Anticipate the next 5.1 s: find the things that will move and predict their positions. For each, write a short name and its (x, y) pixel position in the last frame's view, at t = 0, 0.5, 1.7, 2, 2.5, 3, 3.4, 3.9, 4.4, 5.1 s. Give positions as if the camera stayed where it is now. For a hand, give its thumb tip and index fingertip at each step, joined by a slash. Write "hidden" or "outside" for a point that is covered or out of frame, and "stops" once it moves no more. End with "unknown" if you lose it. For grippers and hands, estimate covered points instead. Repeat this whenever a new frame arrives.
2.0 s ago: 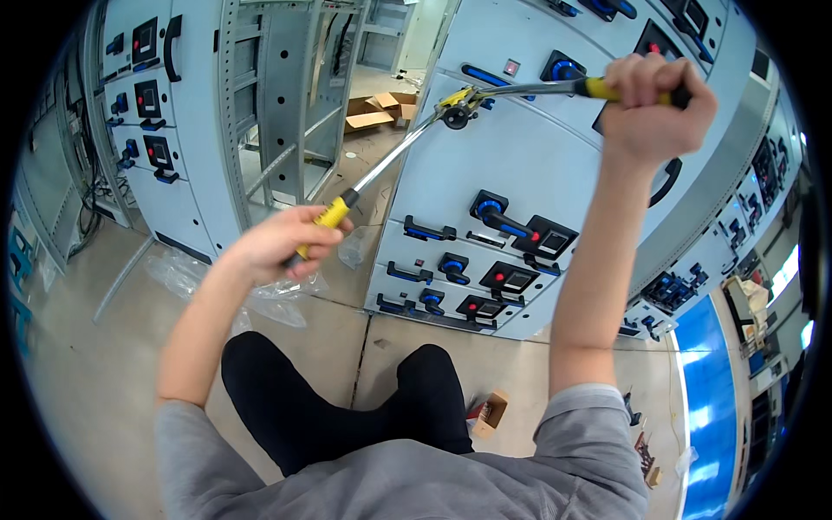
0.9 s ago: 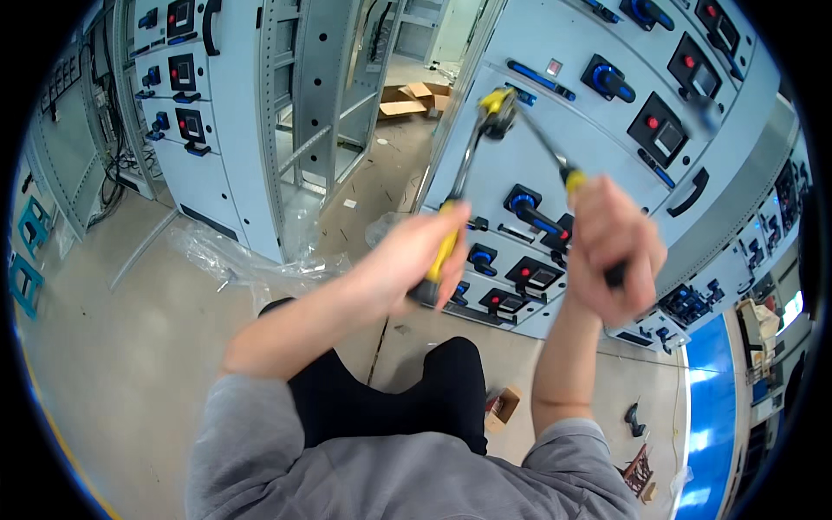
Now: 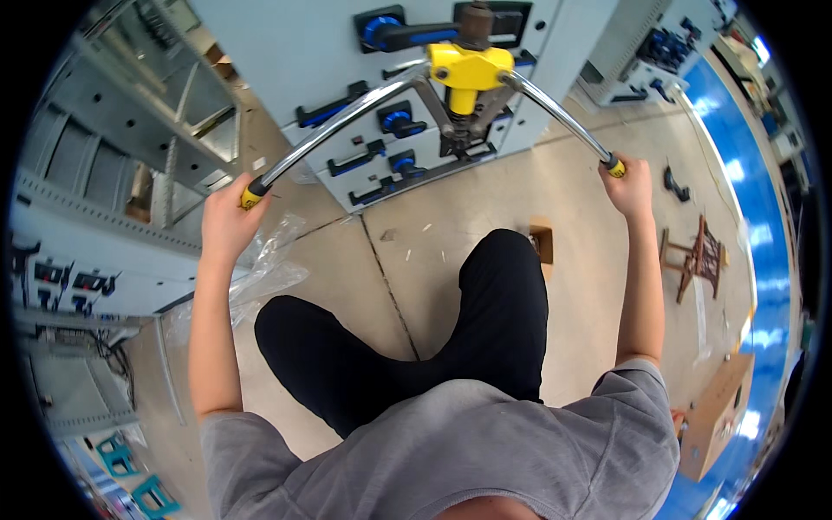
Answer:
yellow long-handled rivet gun: (465, 88) (443, 201) (423, 288) (424, 289) (424, 289) (425, 288) (417, 283) (407, 282) (401, 279) (442, 320)
silver blind rivet: hidden hidden hidden hidden (533, 241) (537, 245) (514, 257) (477, 273) (469, 271) (474, 286)
left hand: (269, 194)/(255, 191) (390, 266)/(378, 274) (379, 340)/(372, 346) (379, 339)/(370, 343) (377, 337)/(369, 343) (377, 337)/(370, 342) (373, 335)/(362, 339) (410, 303)/(401, 303) (405, 303)/(397, 303) (380, 338)/(373, 339)
right hand: (602, 167)/(611, 169) (457, 318)/(459, 315) (530, 247)/(530, 244) (526, 251)/(527, 250) (538, 247)/(535, 248) (542, 250)/(540, 253) (528, 257)/(520, 261) (483, 265)/(483, 277) (464, 263)/(470, 274) (479, 265)/(470, 265)

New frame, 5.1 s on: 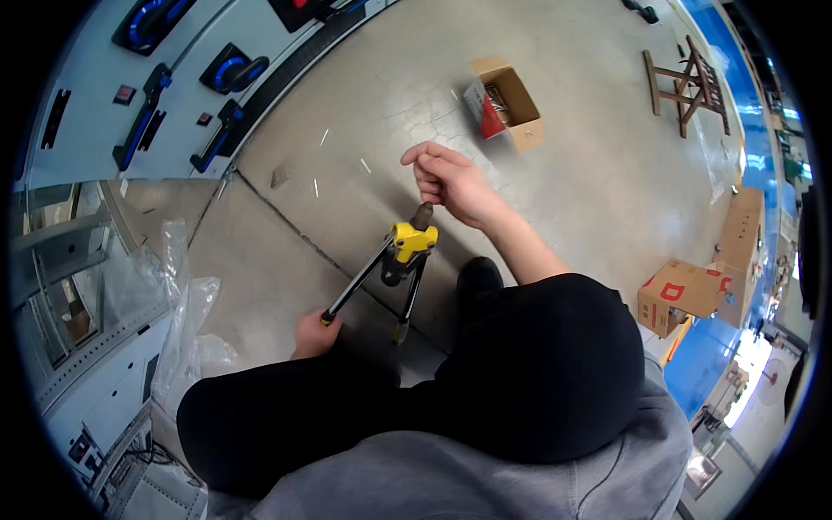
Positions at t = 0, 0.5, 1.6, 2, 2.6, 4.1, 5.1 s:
yellow long-handled rivet gun: (407, 248) (406, 249) (409, 250) (387, 247) (294, 117) (312, 258) hidden
small cardboard box of rivets: (503, 104) (503, 104) (503, 104) (503, 104) (503, 104) (520, 158) hidden
silver blind rivet: (428, 198) (427, 197) (409, 196) (405, 196) (372, 45) hidden hidden
left hand: (338, 315)/(331, 318) (339, 318)/(332, 325) (341, 320)/(334, 326) (340, 322)/(334, 330) (180, 251)/(167, 270) (348, 455)/(351, 476) unknown
right hand: (421, 157)/(406, 164) (422, 171)/(410, 179) (428, 197)/(415, 179) (459, 217)/(454, 212) (454, 263)/(453, 260) (519, 203)/(512, 215) (776, 384)/(768, 356)

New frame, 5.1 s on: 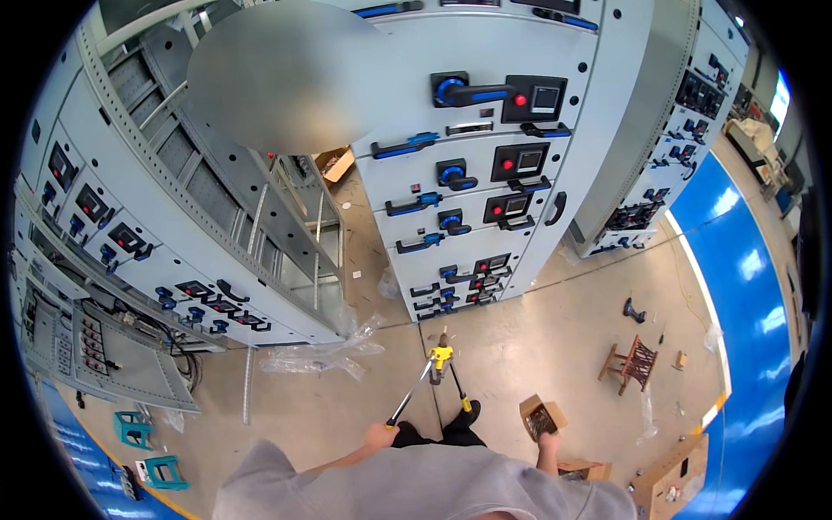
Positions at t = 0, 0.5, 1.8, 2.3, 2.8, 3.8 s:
yellow long-handled rivet gun: (441, 359) (347, 369) (441, 318) (433, 314) (425, 304) (465, 312)
small cardboard box of rivets: (541, 419) (500, 336) (544, 189) (515, 302) (445, 348) hidden
left hand: (397, 427)/(389, 430) (332, 441)/(331, 446) (402, 382)/(394, 386) (380, 370)/(375, 373) (377, 348)/(366, 356) (430, 335)/(422, 341)
right hand: (545, 434)/(548, 432) (526, 342)/(533, 344) (567, 176)/(570, 182) (534, 316)/(535, 321) (465, 364)/(472, 365) (461, 340)/(464, 340)

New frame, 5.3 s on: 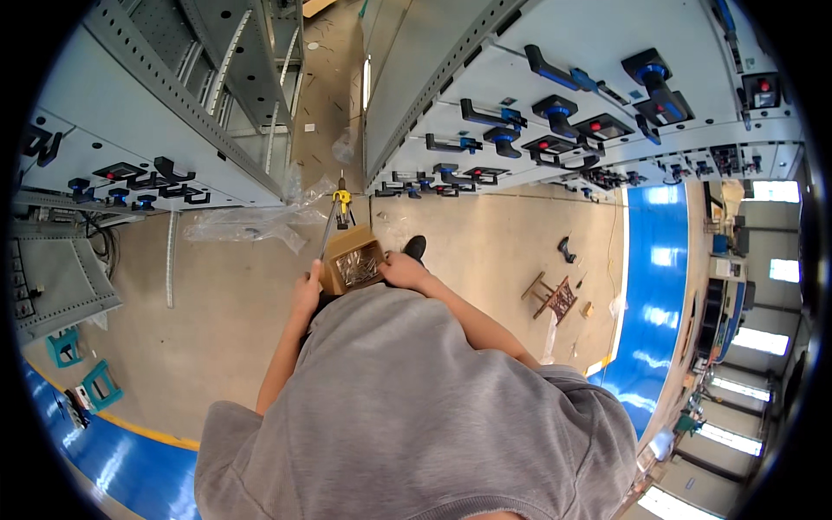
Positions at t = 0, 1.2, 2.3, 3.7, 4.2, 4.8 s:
yellow long-handled rivet gun: (343, 203) (349, 172) (373, 173) (293, 275) (309, 273) (310, 245)
small cardboard box of rivets: (352, 261) (343, 285) (346, 273) (383, 289) (408, 285) (406, 282)
left hand: (317, 263)/(315, 277) (317, 248)/(316, 263) (321, 256)/(314, 255) (306, 335)/(312, 346) (334, 336)/(342, 342) (326, 308)/(333, 318)
right hand: (381, 265)/(388, 267) (374, 279)/(378, 261) (381, 270)/(382, 271) (400, 281)/(398, 283) (426, 281)/(421, 280) (420, 284)/(416, 279)

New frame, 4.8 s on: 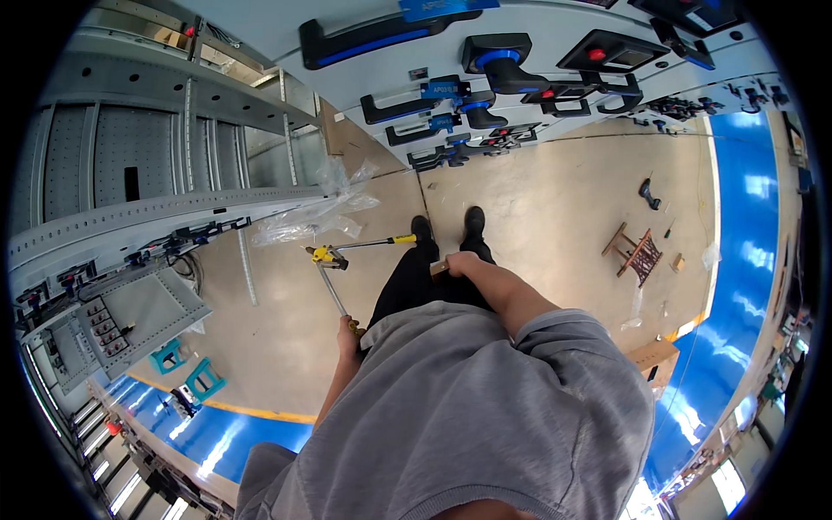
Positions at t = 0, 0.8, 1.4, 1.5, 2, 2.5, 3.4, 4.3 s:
yellow long-handled rivet gun: (325, 256) (338, 229) (390, 213) (405, 208) (425, 196) (391, 194) (400, 189) (453, 240)
silver blind rivet: hidden hidden (374, 167) (394, 160) (419, 144) (369, 141) (381, 139) hidden
small blue label plate: hidden hidden (411, 177) (414, 171) (454, 161) (445, 157) (458, 204) (509, 179)
left hand: (346, 313)/(357, 320) (365, 311)/(366, 317) (371, 328)/(369, 333) (374, 326)/(371, 331) (379, 312)/(371, 318) (374, 312)/(368, 322) (383, 306)/(379, 314) (386, 325)/(375, 329)
right hand: (453, 272)/(451, 264) (457, 201)/(446, 196) (431, 159)/(427, 162) (436, 151)/(429, 153) (476, 159)/(461, 154) (455, 136)/(455, 143) (465, 198)/(468, 206) (514, 175)/(519, 179)

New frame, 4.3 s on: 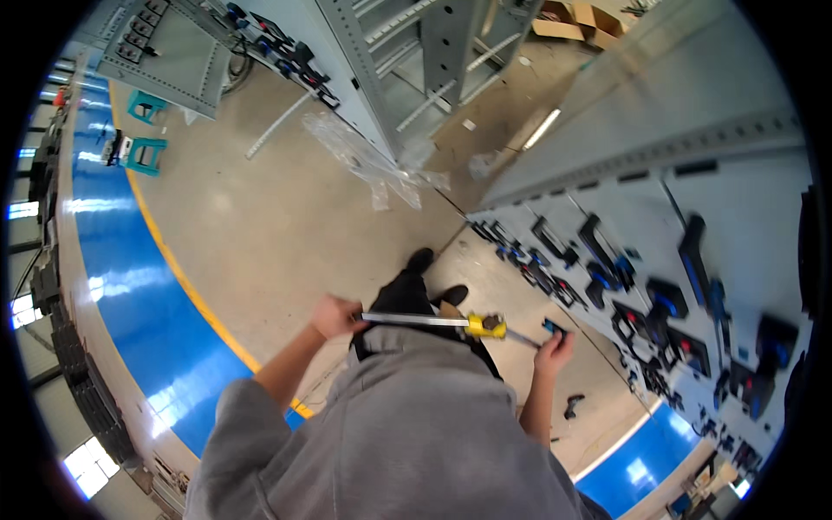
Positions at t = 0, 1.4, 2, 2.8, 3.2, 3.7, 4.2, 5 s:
yellow long-handled rivet gun: (485, 326) (527, 266) (519, 291) (514, 316) (515, 318) (515, 317) (527, 294) (561, 254)
silver blind rivet: hidden (556, 217) (544, 253) (548, 285) hidden hidden hidden hidden
small blue label plate: (554, 328) (563, 333) (568, 298) (566, 285) (562, 289) (557, 296) (563, 261) (567, 218)
left hand: (369, 326)/(358, 319) (433, 295)/(414, 303) (431, 315)/(415, 319) (416, 321)/(404, 323) (416, 322)/(404, 324) (414, 323)/(405, 324) (425, 309)/(415, 311) (455, 284)/(441, 291)
right hand: (560, 330)/(558, 334) (563, 334)/(560, 345) (569, 310)/(562, 321) (567, 298)/(563, 304) (565, 304)/(567, 297) (560, 309)/(564, 302) (536, 331)/(527, 334) (553, 355)/(554, 352)

